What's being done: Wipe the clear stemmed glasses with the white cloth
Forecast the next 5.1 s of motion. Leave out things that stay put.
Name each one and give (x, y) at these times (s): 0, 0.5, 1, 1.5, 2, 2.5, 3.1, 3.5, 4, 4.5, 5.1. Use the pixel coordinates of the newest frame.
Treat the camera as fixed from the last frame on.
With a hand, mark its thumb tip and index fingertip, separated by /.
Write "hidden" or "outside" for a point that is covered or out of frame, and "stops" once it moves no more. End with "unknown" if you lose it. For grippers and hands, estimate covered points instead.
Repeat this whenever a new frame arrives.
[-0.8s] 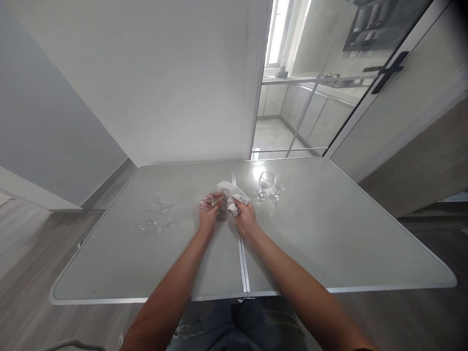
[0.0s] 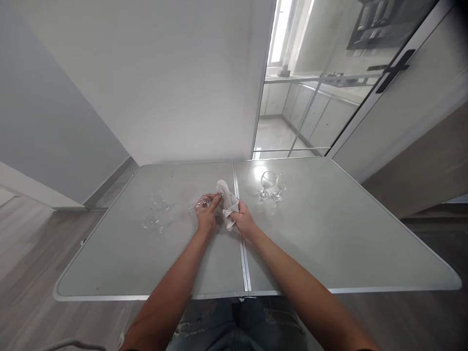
white cloth: (229, 202) (228, 204) (231, 200) (230, 202) (231, 205) (231, 203) (234, 206) (234, 202) (242, 212) (234, 212) (255, 211)
clear stemmed glass: (210, 203) (212, 203) (213, 203) (210, 203) (210, 202) (211, 203) (220, 201) (221, 202) (219, 199) (219, 202) (258, 194)
left hand: (219, 198)/(215, 198) (222, 199)/(218, 199) (223, 200)/(218, 199) (221, 199)/(216, 200) (221, 198)/(216, 199) (223, 199)/(218, 200) (230, 202)/(226, 202) (233, 204)/(228, 204) (228, 201)/(224, 203) (232, 204)/(229, 205) (229, 201)/(228, 198)
right hand: (227, 214)/(224, 201) (228, 216)/(225, 204) (229, 214)/(227, 199) (230, 214)/(226, 199) (233, 213)/(231, 191) (231, 211)/(228, 192) (232, 199)/(229, 197) (237, 203)/(233, 200) (240, 210)/(235, 204) (231, 210)/(228, 203) (249, 203)/(248, 203)

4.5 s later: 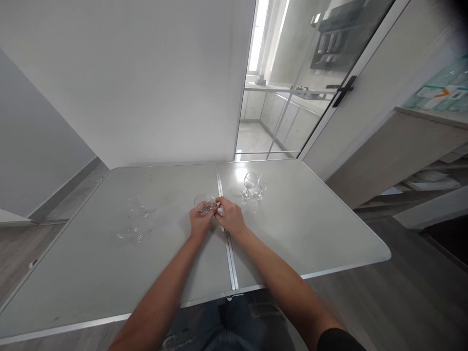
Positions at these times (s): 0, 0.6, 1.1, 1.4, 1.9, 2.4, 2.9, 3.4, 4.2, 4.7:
white cloth: (220, 214) (240, 212) (279, 203) (276, 202) (275, 203) (275, 202) (284, 214) (295, 231) (225, 211) (222, 214)
clear stemmed glass: (205, 205) (244, 195) (281, 188) (275, 186) (274, 185) (275, 185) (274, 190) stops
clear stemmed glass: (130, 230) (130, 230) (130, 230) (130, 230) (130, 230) (130, 230) (130, 230) (130, 230) (203, 199) (207, 193)
left hand: (217, 207)/(214, 208) (215, 204)/(213, 201) (216, 204)/(214, 201) (218, 204)/(217, 203) (219, 205)/(219, 207) (220, 205)/(219, 210) (229, 217)/(224, 226) (140, 247)/(127, 247) (215, 203)/(208, 204) (206, 198)/(202, 190)
right hand: (217, 212)/(213, 205) (234, 204)/(233, 205) (275, 196)/(276, 198) (271, 193)/(272, 196) (270, 193)/(271, 195) (270, 195)/(271, 195) (276, 209)/(284, 205) (301, 217)/(297, 211) (232, 192)/(218, 194) (226, 204)/(223, 202)

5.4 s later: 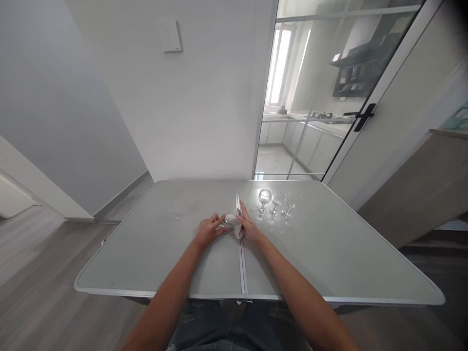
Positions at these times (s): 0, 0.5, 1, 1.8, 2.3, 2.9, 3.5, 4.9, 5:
left hand: (227, 230)/(226, 217) (227, 228)/(223, 216) (229, 229)/(226, 217) (229, 226)/(226, 214) (226, 228)/(224, 216) (228, 227)/(225, 215) (228, 227)/(224, 215) (219, 212)/(229, 221) (225, 216)/(232, 224)
right hand: (239, 216)/(238, 203) (245, 214)/(238, 203) (247, 210)/(236, 206) (237, 217)/(234, 203) (238, 215)/(230, 211) (241, 212)/(234, 206) (242, 212)/(234, 204) (239, 220)/(240, 201) (237, 218)/(238, 203)

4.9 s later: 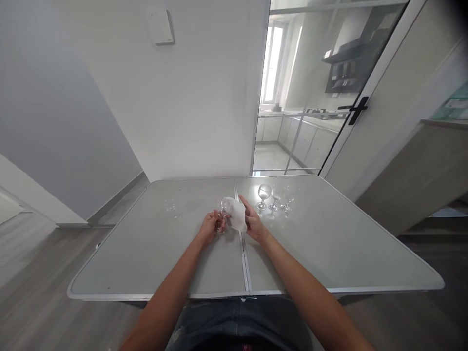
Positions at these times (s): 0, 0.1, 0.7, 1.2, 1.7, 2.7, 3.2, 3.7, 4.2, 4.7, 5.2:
white cloth: (236, 214) (236, 216) (240, 217) (243, 212) (241, 215) (242, 218) (241, 218) (238, 216) (229, 216) (228, 232) (232, 231)
clear stemmed glass: (227, 210) (230, 212) (241, 214) (246, 208) (243, 208) (242, 212) (239, 213) (236, 212) (238, 208) (222, 213) (222, 213)
left hand: (218, 209)/(229, 218) (224, 212)/(232, 221) (237, 220)/(239, 233) (240, 224)/(238, 227) (237, 220)/(233, 231) (237, 220)/(232, 232) (237, 220)/(231, 230) (235, 219)/(232, 229) (232, 222)/(229, 217) (218, 212)/(221, 204) (219, 213)/(221, 204)
right hand: (239, 216)/(239, 197) (237, 214)/(237, 199) (245, 217)/(238, 205) (244, 207)/(248, 200) (246, 209)/(245, 202) (244, 211)/(241, 209) (241, 208)/(241, 209) (240, 209)/(239, 211) (233, 211)/(232, 211) (224, 223)/(224, 226) (225, 222)/(227, 223)

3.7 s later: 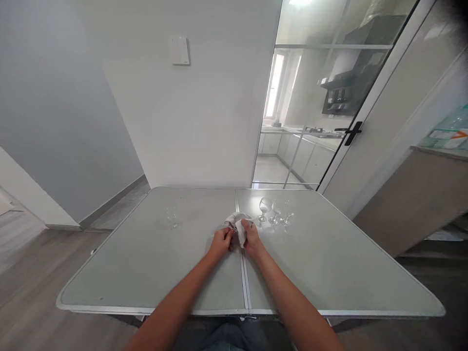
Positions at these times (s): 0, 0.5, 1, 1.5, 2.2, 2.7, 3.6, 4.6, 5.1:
white cloth: (239, 228) (231, 228) (229, 244) (233, 244) (238, 244) (236, 241) (231, 245) (237, 231) (237, 222)
clear stemmed glass: (237, 223) (239, 219) (224, 224) (224, 224) (222, 225) (222, 223) (222, 223) (222, 221) (219, 220)
left hand: (236, 231)/(232, 241) (233, 234)/(230, 229) (221, 223)/(224, 215) (222, 224)/(224, 215) (218, 224)/(225, 215) (219, 222)/(224, 215) (219, 222)/(226, 216) (218, 221)/(222, 213) (228, 225)/(220, 213)
right hand: (242, 221)/(240, 223) (235, 223)/(234, 223) (225, 235)/(225, 237) (227, 234)/(228, 235) (229, 233)/(228, 236) (228, 233)/(228, 236) (226, 234)/(228, 236) (241, 218)/(242, 222) (234, 221)/(233, 219)

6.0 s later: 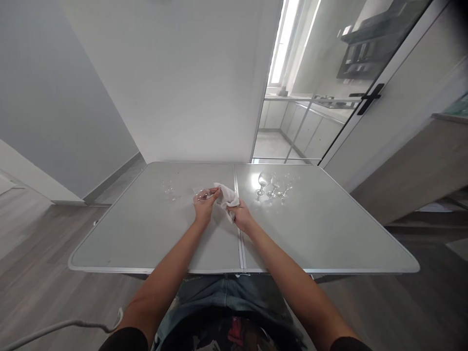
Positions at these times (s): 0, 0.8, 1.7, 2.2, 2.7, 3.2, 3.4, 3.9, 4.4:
white cloth: (229, 198) (229, 197) (233, 194) (231, 195) (228, 203) (232, 202) (238, 209) (233, 210) (274, 223)
clear stemmed glass: (208, 195) (212, 198) (210, 197) (210, 197) (209, 196) (207, 190) (215, 192) (225, 195) (267, 197)
left hand: (220, 193)/(218, 191) (223, 194)/(221, 194) (222, 193)/(220, 193) (223, 194)/(221, 194) (222, 194)/(219, 193) (217, 192)/(218, 195) (221, 195)/(221, 193) (233, 201)/(232, 198) (229, 198)/(229, 200)
right hand: (226, 204)/(226, 199) (227, 205)/(227, 199) (229, 204)/(228, 197) (229, 204)/(225, 191) (232, 207)/(230, 204) (235, 196)/(231, 200) (236, 195)/(236, 202) (230, 204)/(229, 206) (270, 204)/(269, 205)

